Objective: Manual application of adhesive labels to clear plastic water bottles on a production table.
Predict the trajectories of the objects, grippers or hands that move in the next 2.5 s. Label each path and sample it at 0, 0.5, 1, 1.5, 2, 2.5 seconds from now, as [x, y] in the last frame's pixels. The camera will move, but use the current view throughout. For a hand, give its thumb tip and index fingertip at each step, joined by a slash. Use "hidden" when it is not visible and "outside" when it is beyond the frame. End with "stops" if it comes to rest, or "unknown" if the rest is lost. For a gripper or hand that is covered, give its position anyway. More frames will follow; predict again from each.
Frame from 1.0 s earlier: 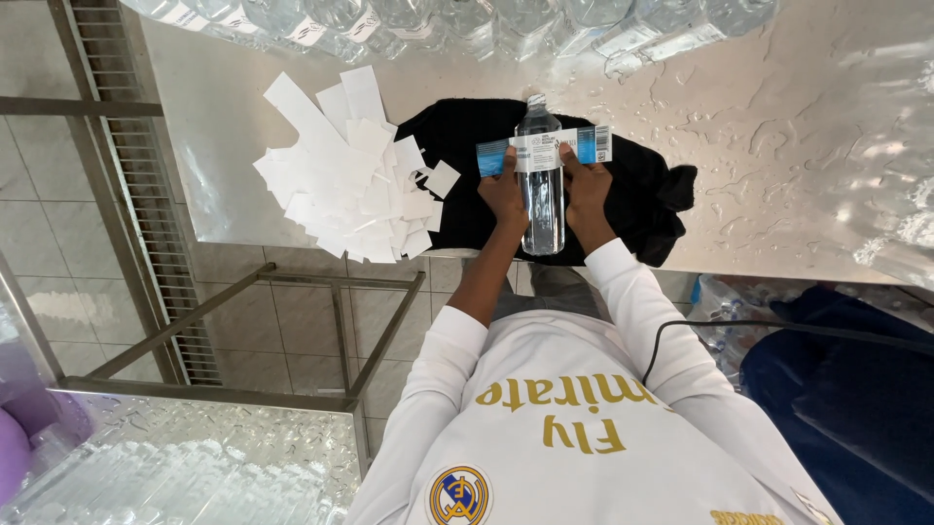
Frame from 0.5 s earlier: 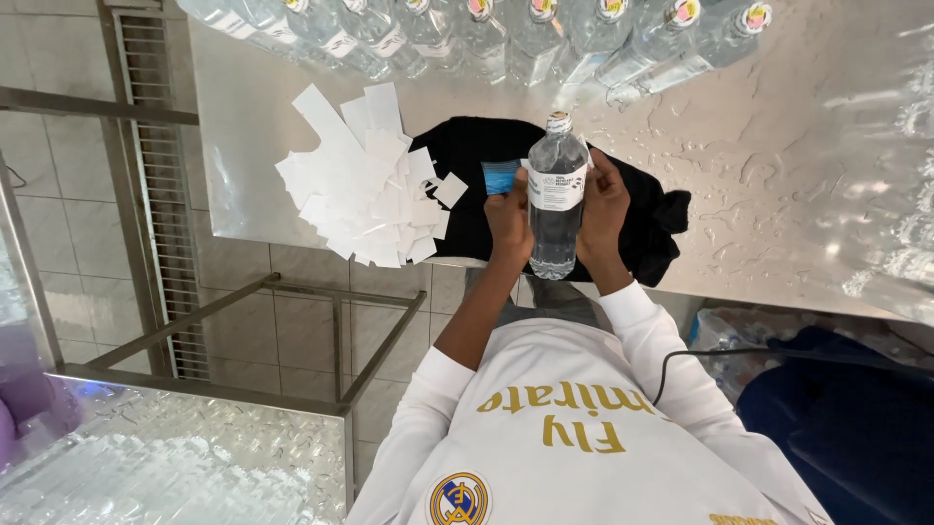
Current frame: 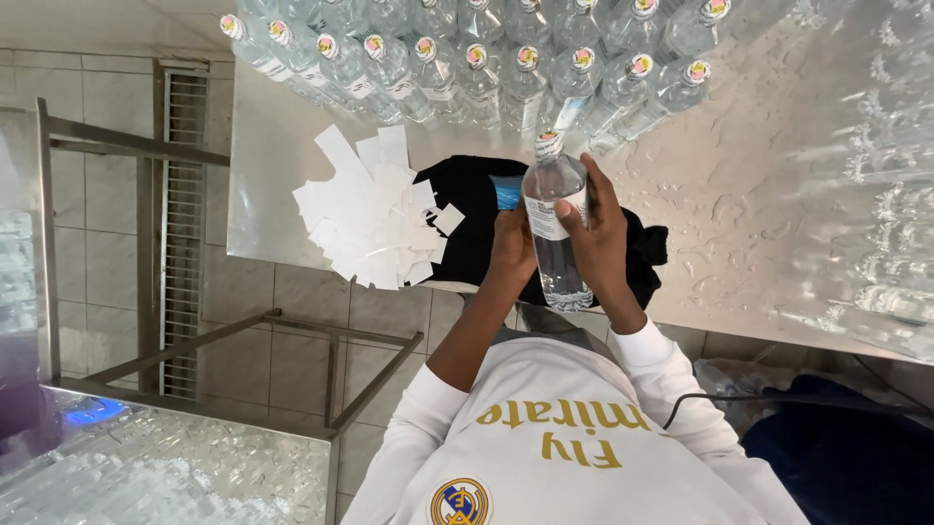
clear plastic water bottle: [558, 222] [574, 222] [534, 234] [430, 276] [341, 270] [218, 141]
blue and white adhesive label: [550, 213] [568, 216] [541, 219] [437, 261] [340, 278] hidden
left hand: [531, 196]/[536, 200] [543, 192]/[539, 190] [554, 291]/[517, 223] [451, 320]/[415, 257] [302, 352]/[316, 291] [254, 152]/[196, 115]
right hand: [555, 204]/[587, 158] [529, 268]/[563, 207] [501, 272]/[502, 200] [419, 267]/[409, 224] [359, 285]/[345, 224] [449, 264]/[456, 213]

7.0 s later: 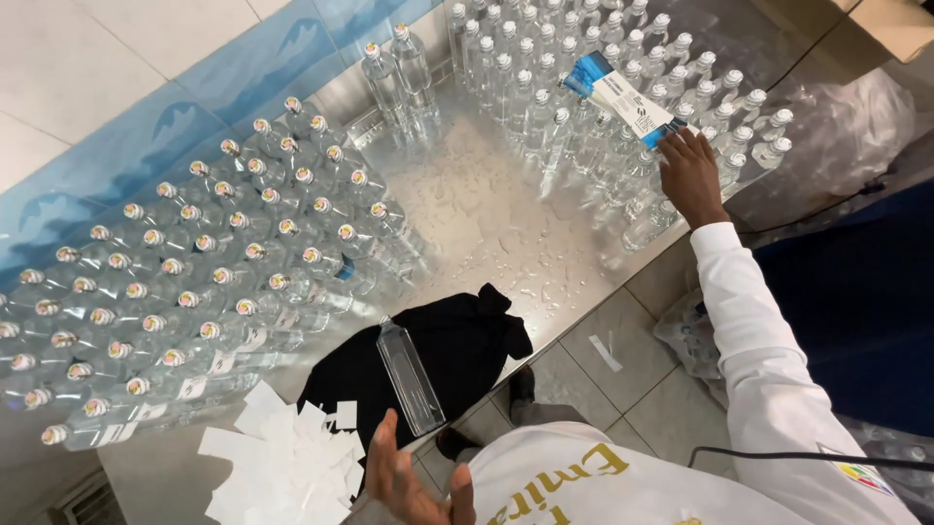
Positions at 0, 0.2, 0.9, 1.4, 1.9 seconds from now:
adhesive label with white backing: [628, 102] [632, 103] [485, 321] [402, 404] [393, 436]
left hand: [462, 473]/[402, 461] [453, 437]/[411, 406] [481, 331]/[471, 312] [394, 395]/[393, 382] [389, 416]/[386, 408]
right hand: [663, 161]/[656, 141] [673, 146]/[667, 139] [491, 281]/[487, 261] [406, 401]/[393, 365] [401, 395]/[391, 390]

